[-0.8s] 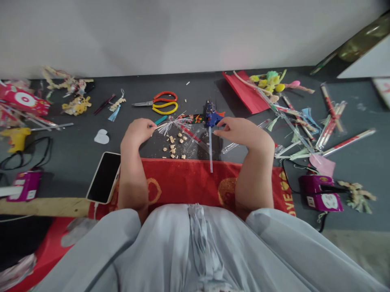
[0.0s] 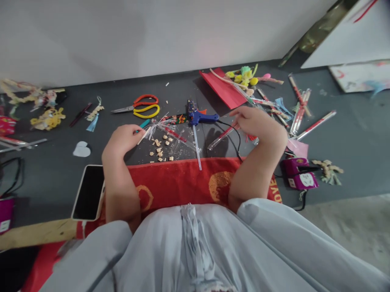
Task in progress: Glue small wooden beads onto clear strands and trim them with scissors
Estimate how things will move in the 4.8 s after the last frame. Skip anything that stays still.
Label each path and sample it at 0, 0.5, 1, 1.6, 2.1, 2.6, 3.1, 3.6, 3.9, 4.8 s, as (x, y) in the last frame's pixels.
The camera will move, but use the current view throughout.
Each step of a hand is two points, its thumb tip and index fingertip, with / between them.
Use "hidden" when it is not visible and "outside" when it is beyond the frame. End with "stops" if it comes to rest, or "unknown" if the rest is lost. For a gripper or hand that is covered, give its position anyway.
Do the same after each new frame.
flat wooden stick: (144, 135) (149, 130) (150, 129) (147, 132) (150, 131) (146, 132) hidden hidden hidden (114, 121)
left hand: (145, 132)/(144, 134) (149, 131)/(146, 133) (151, 130)/(147, 131) (151, 130)/(147, 131) (149, 132)/(148, 134) (143, 138)/(145, 136) (138, 138)/(141, 138) (143, 138)/(143, 139) (146, 137)/(144, 139) (117, 121)/(122, 131)
right hand: (238, 121)/(229, 118) (235, 125)/(235, 127) (229, 126)/(227, 120) (215, 122)/(214, 121) (214, 123)/(212, 125) (197, 132)/(195, 132) (195, 141)/(195, 139) (195, 148)/(196, 146) (194, 149)/(196, 148) (148, 113)/(148, 108)

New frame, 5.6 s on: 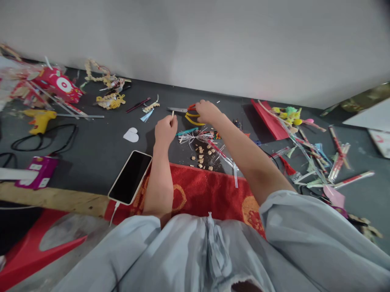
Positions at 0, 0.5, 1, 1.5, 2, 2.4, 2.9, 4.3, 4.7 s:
scissors with red and yellow handles: (188, 112) (222, 123) (227, 144) (222, 148) (213, 152) (219, 153) (227, 154) (218, 160) (216, 161)
flat wooden stick: (172, 116) (167, 111) (140, 128) (159, 141) (176, 153) (187, 161) (185, 156) (118, 205) (118, 204)
left hand: (175, 117)/(173, 127) (170, 112)/(165, 126) (142, 130)/(140, 146) (144, 178)/(132, 169) (147, 177)/(134, 168) (190, 170)/(186, 171) (189, 161)/(187, 165) (122, 211)/(123, 212) (121, 207)/(122, 210)
right hand: (200, 118)/(198, 108) (231, 139)/(229, 130) (227, 165)/(227, 154) (226, 171)/(223, 158) (218, 174)/(215, 161) (217, 179)/(217, 164) (221, 174)/(219, 163) (215, 184)/(214, 167) (213, 184)/(213, 168)

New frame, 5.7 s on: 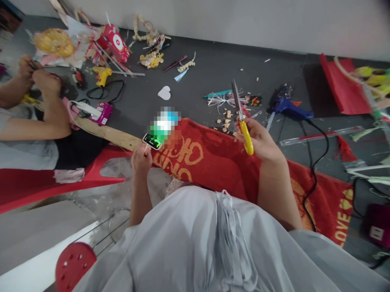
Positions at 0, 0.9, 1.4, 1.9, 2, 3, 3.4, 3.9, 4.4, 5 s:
scissors with red and yellow handles: (241, 118) (240, 118) (239, 119) (240, 119) (240, 119) (253, 110) (258, 106) (256, 107) (256, 108) (252, 108)
flat wooden stick: (146, 149) (50, 62) (106, 86) (139, 100) (145, 98) (247, 77) (262, 77) (260, 79) (259, 79) (255, 80)
left hand: (149, 148)/(149, 152) (58, 79)/(64, 73) unknown

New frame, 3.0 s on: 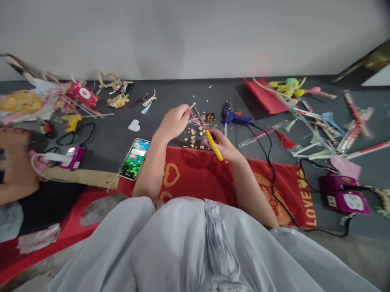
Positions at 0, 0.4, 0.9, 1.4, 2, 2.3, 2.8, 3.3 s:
scissors with red and yellow handles: (205, 129) (208, 125) (208, 126) (208, 126) (206, 127) (213, 123) (214, 121) (211, 126)
flat wooden stick: (191, 108) (200, 106) (201, 107) (200, 108) (199, 108) (201, 105) (203, 101) (199, 107)
left hand: (188, 111)/(190, 119) (199, 109)/(198, 118) (199, 109)/(199, 117) (198, 110)/(199, 118) (197, 112)/(192, 120) (193, 103)/(193, 104) (220, 148)/(213, 129) (221, 155)/(207, 127)

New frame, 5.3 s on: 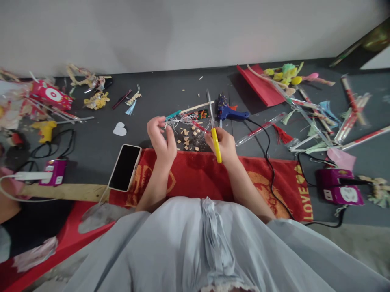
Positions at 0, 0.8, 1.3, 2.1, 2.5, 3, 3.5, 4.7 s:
scissors with red and yellow handles: (213, 127) (200, 135) (200, 136) (204, 130) (200, 131) (175, 120) (175, 119) (181, 121)
flat wooden stick: (194, 108) (183, 123) (184, 124) (187, 114) (184, 115) (154, 110) (154, 108) (162, 109)
left hand: (169, 127)/(167, 119) (180, 129)/(185, 128) (180, 129)/(184, 129) (221, 160)/(205, 128) (215, 157)/(203, 128) (190, 151)/(179, 119) (188, 149)/(178, 117) (193, 151)/(185, 120)
right hand: (203, 136)/(210, 140) (196, 143)/(201, 139) (194, 142)/(203, 146) (196, 135)/(198, 143) (194, 142)/(196, 143) (258, 112)/(218, 112) (257, 113)/(221, 111) (225, 124)/(220, 121)

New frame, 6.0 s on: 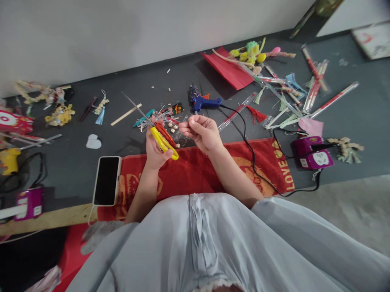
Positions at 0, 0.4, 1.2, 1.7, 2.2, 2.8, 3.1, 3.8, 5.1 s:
scissors with red and yellow handles: (152, 124) (152, 125) (156, 126) (163, 127) (167, 127) (167, 128) (167, 128) (172, 128) (171, 134)
flat wooden stick: (126, 114) (127, 115) (131, 115) (138, 113) (147, 111) (148, 112) (146, 113) (142, 119) (152, 126)
left hand: (172, 153)/(156, 121) (172, 154)/(157, 121) (175, 154)/(159, 121) (180, 155)/(164, 123) (181, 160)/(167, 123) (183, 156)/(167, 123) (182, 159)/(167, 123) (149, 134)/(142, 126) (153, 135)/(158, 133)
right hand: (188, 117)/(189, 124) (191, 114)/(182, 119) (172, 136)/(174, 133) (167, 151)/(164, 134) (167, 154)/(167, 142) (166, 150)/(168, 143) (167, 150)/(166, 138) (180, 144)/(175, 126) (173, 144)/(175, 131)

